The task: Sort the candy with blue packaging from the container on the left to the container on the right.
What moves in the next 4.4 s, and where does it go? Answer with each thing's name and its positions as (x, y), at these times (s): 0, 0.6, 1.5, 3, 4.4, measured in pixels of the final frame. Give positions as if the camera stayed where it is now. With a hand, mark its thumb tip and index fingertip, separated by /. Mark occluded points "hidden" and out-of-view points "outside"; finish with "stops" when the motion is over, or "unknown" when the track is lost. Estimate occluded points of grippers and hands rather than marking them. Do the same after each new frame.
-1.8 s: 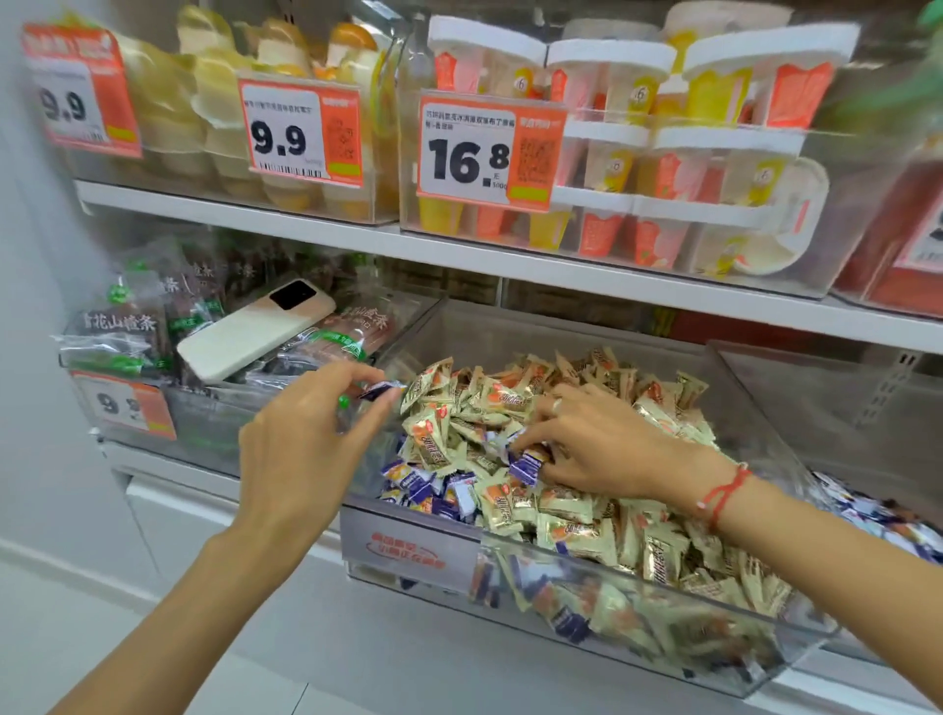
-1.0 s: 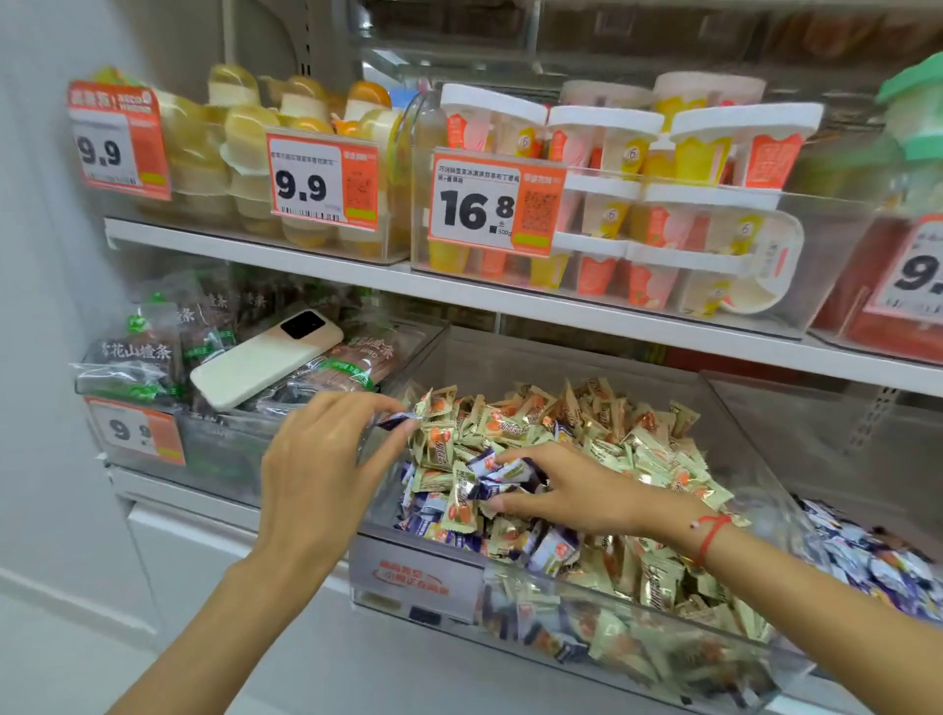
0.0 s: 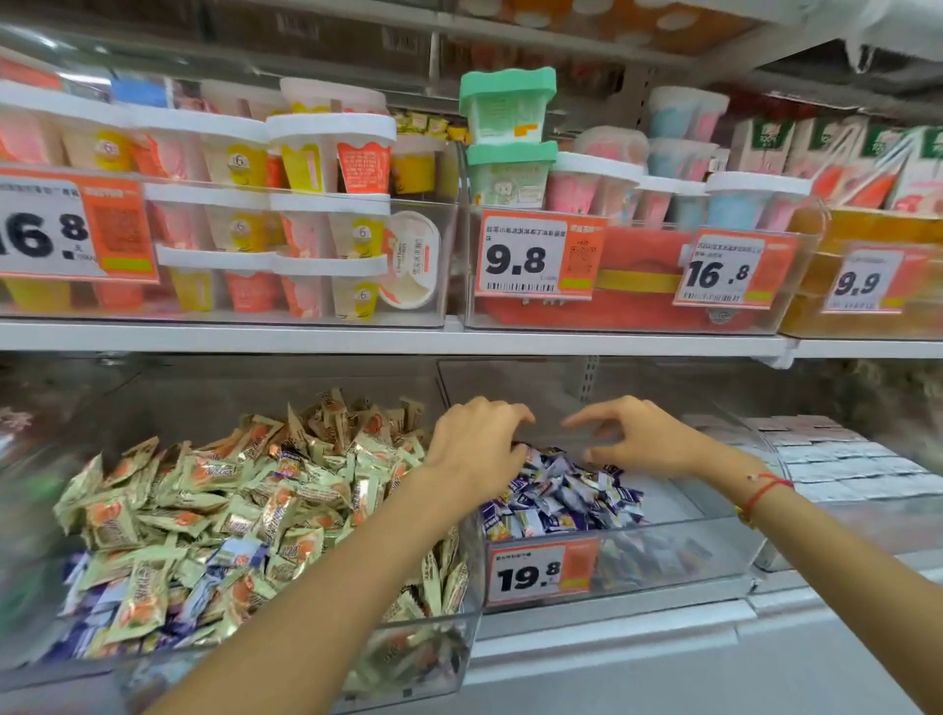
blue-wrapped candy: hidden hidden (246, 554) (554, 448) hidden
blue-wrapped candy: hidden hidden (331, 518) (587, 447) hidden
left hand: (526, 435)/(535, 406) (36, 523)/(39, 462) (256, 549)/(280, 510) (557, 446)/(548, 418) outside
right hand: (584, 455)/(558, 425) (236, 574)/(204, 566) (326, 520)/(308, 505) (558, 470)/(554, 434) (254, 469)/(245, 451)

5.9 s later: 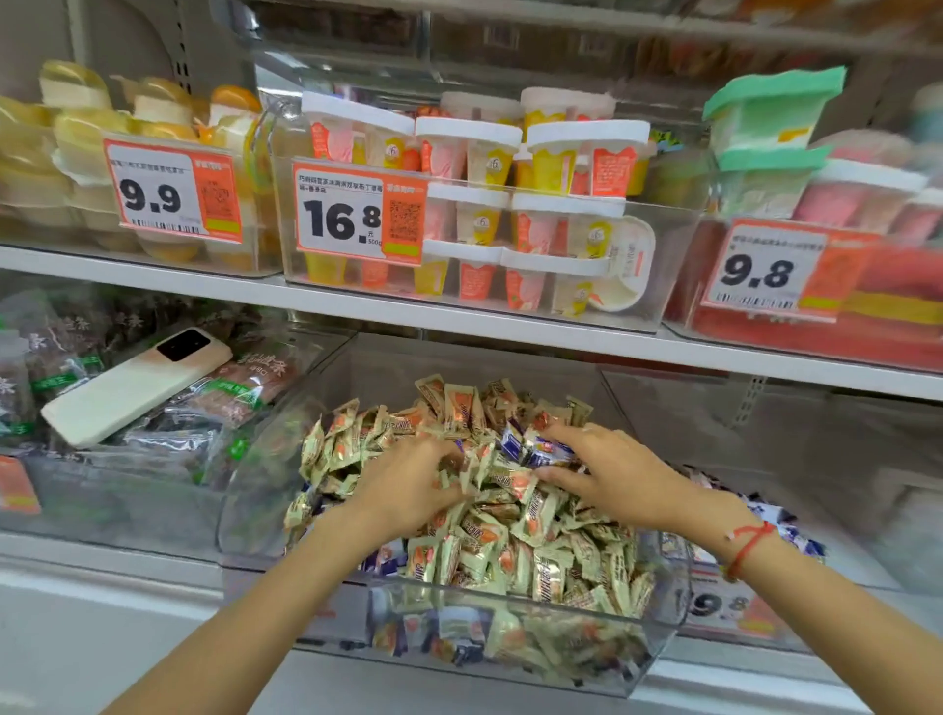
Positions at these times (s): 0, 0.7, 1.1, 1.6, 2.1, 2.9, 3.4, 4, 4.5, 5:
handful of blue-wrapped candies: (536, 448) (549, 416) (471, 461) (636, 423) (775, 486) hidden hidden hidden hidden hidden
blue-wrapped candy: hidden (451, 455) (413, 471) (488, 456) (736, 457) hidden hidden hidden hidden hidden
blue-wrapped candy: hidden hidden hidden (609, 571) (609, 571) (610, 567) (769, 459) hidden hidden hidden
left hand: (478, 489)/(461, 466) (470, 468)/(451, 435) (428, 471)/(407, 460) (504, 455)/(478, 447) (738, 453)/(738, 439) (620, 568)/(616, 544) (768, 449)/(762, 438) (349, 435)/(357, 407) (284, 442)/(295, 405) (271, 453)/(283, 406)
right hand: (531, 465)/(534, 426) (537, 420)/(530, 393) (478, 472)/(474, 423) (608, 432)/(610, 427) (770, 501)/(733, 451) (646, 526)/(610, 485) (795, 522)/(778, 499) (574, 442)/(556, 433) (469, 420)/(506, 437) (355, 599)/(298, 568)

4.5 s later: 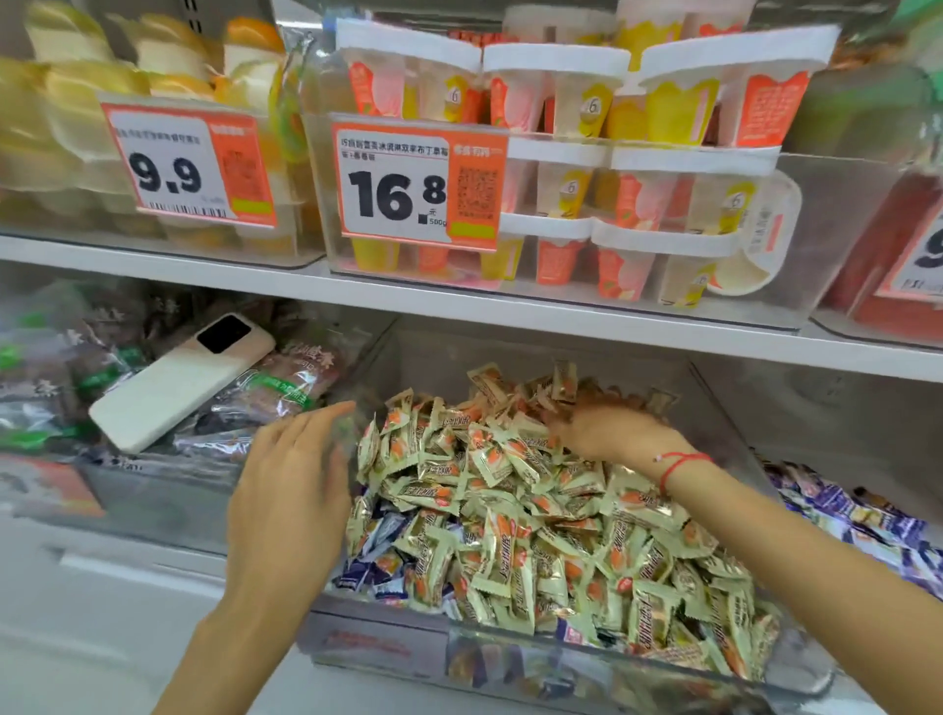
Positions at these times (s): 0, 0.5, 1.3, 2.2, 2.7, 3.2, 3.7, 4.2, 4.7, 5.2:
small bunch of blue-wrapped candies: hidden hidden (483, 461) (408, 454) (313, 468) (312, 469) (472, 472) (843, 464) hidden hidden
handful of blue-wrapped candies: hidden hidden hidden hidden hidden hidden (634, 489) (925, 461) hidden hidden
left hand: (337, 452)/(346, 408) (325, 469)/(334, 415) (411, 460)/(403, 414) (442, 476)/(427, 432) (332, 460)/(336, 414) (335, 462)/(336, 412) (506, 477)/(511, 424) (872, 476)/(876, 432) (770, 473)/(776, 427) (321, 466)/(314, 428)
right hand: (535, 414)/(572, 428) (422, 616)/(360, 581) (487, 480)/(476, 458) (450, 438)/(440, 422) (393, 610)/(324, 588) (423, 517)/(440, 515) (608, 502)/(602, 460) (896, 462)/(903, 444) (881, 516)/(854, 483) (412, 538)/(381, 524)

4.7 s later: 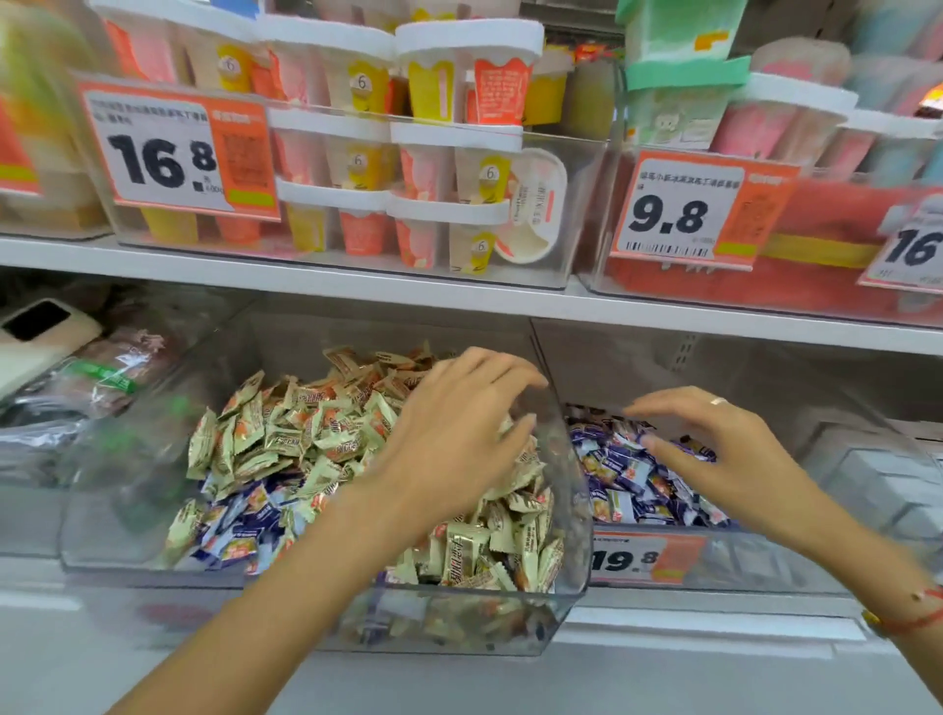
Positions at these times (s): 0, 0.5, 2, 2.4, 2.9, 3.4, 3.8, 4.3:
small bunch of blue-wrapped candies: hidden hidden (457, 410) (652, 454) hidden hidden hidden hidden
left hand: (540, 410)/(552, 372) (109, 442)/(110, 407) (354, 423)/(362, 387) (441, 472)/(445, 407) (296, 449)/(312, 413) (114, 464)/(107, 418) (117, 466)/(117, 424) (333, 526)/(355, 482)
right hand: (642, 441)/(620, 416) (227, 508)/(198, 500) (450, 434)/(448, 395) (626, 484)/(618, 437) (454, 417)/(440, 399) (294, 587)/(258, 551) (280, 450)/(276, 425) (356, 621)/(311, 587)

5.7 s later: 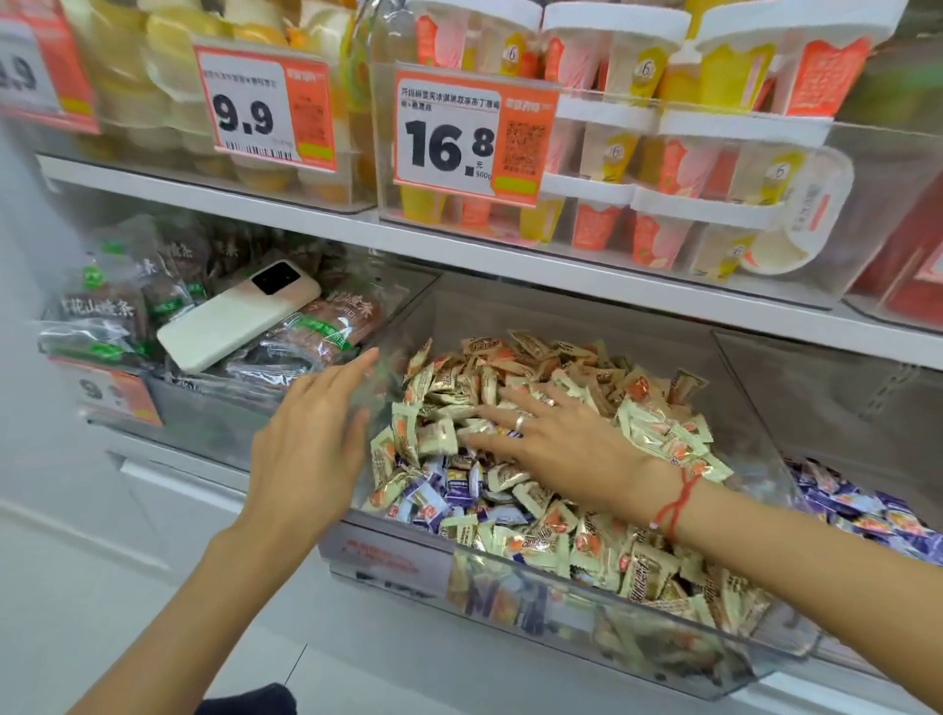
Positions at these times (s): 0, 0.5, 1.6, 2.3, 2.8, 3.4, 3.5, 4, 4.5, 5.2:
small bunch of blue-wrapped candies: hidden hidden (444, 422) (441, 429) (396, 371) (471, 409) (468, 436) (443, 426) (411, 413) (534, 413)
handful of blue-wrapped candies: hidden hidden hidden hidden hidden (578, 417) (603, 424) hidden hidden (575, 423)
left hand: (364, 406)/(371, 342) (472, 492)/(492, 456) (458, 426)/(464, 421) (470, 428)/(444, 413) (414, 379)/(395, 362) (506, 405)/(467, 424) (496, 429)/(476, 444) (481, 438)/(456, 442) (438, 401)/(447, 400) (498, 470)/(506, 442)
right hand: (530, 450)/(460, 427) (567, 405)/(534, 372) (492, 494)/(485, 466) (475, 454)/(469, 444) (483, 484)/(466, 479) (551, 399)/(538, 374) (564, 400)/(542, 385) (495, 460)/(480, 452) (450, 487)/(465, 475) (550, 423)/(590, 453)

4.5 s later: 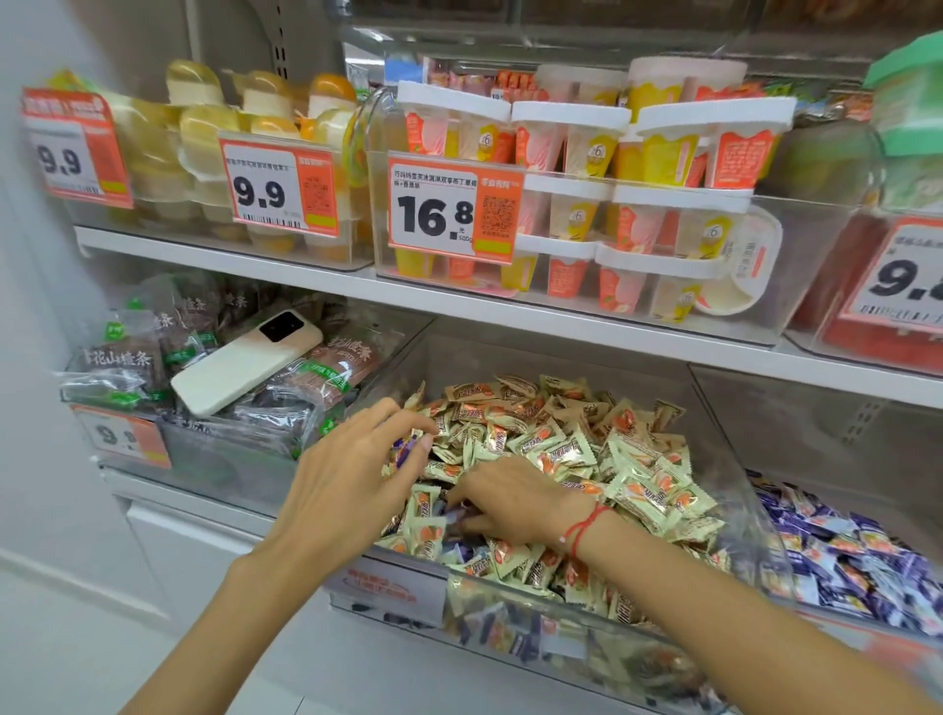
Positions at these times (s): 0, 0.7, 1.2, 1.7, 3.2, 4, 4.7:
small bunch of blue-wrapped candies: (405, 448) (517, 445) (603, 443) hidden hidden hidden hidden
handful of blue-wrapped candies: hidden (557, 454) (733, 461) (894, 519) hidden hidden hidden
blue-wrapped candy: hidden hidden hidden hidden (483, 478) (572, 465) (887, 498)
blue-wrapped candy: hidden hidden hidden hidden hidden (465, 499) (836, 468)
left hand: (429, 437)/(438, 436) (491, 502)/(498, 475) (644, 432)/(618, 443) (871, 549)/(851, 477) (364, 453)/(374, 393) (467, 497)/(459, 489) (846, 465)/(835, 460)
right hand: (444, 520)/(459, 508) (535, 454)/(572, 482) (707, 454)/(685, 435) (871, 533)/(872, 485) (473, 488)/(469, 466) (562, 476)/(556, 443) (882, 524)/(887, 482)

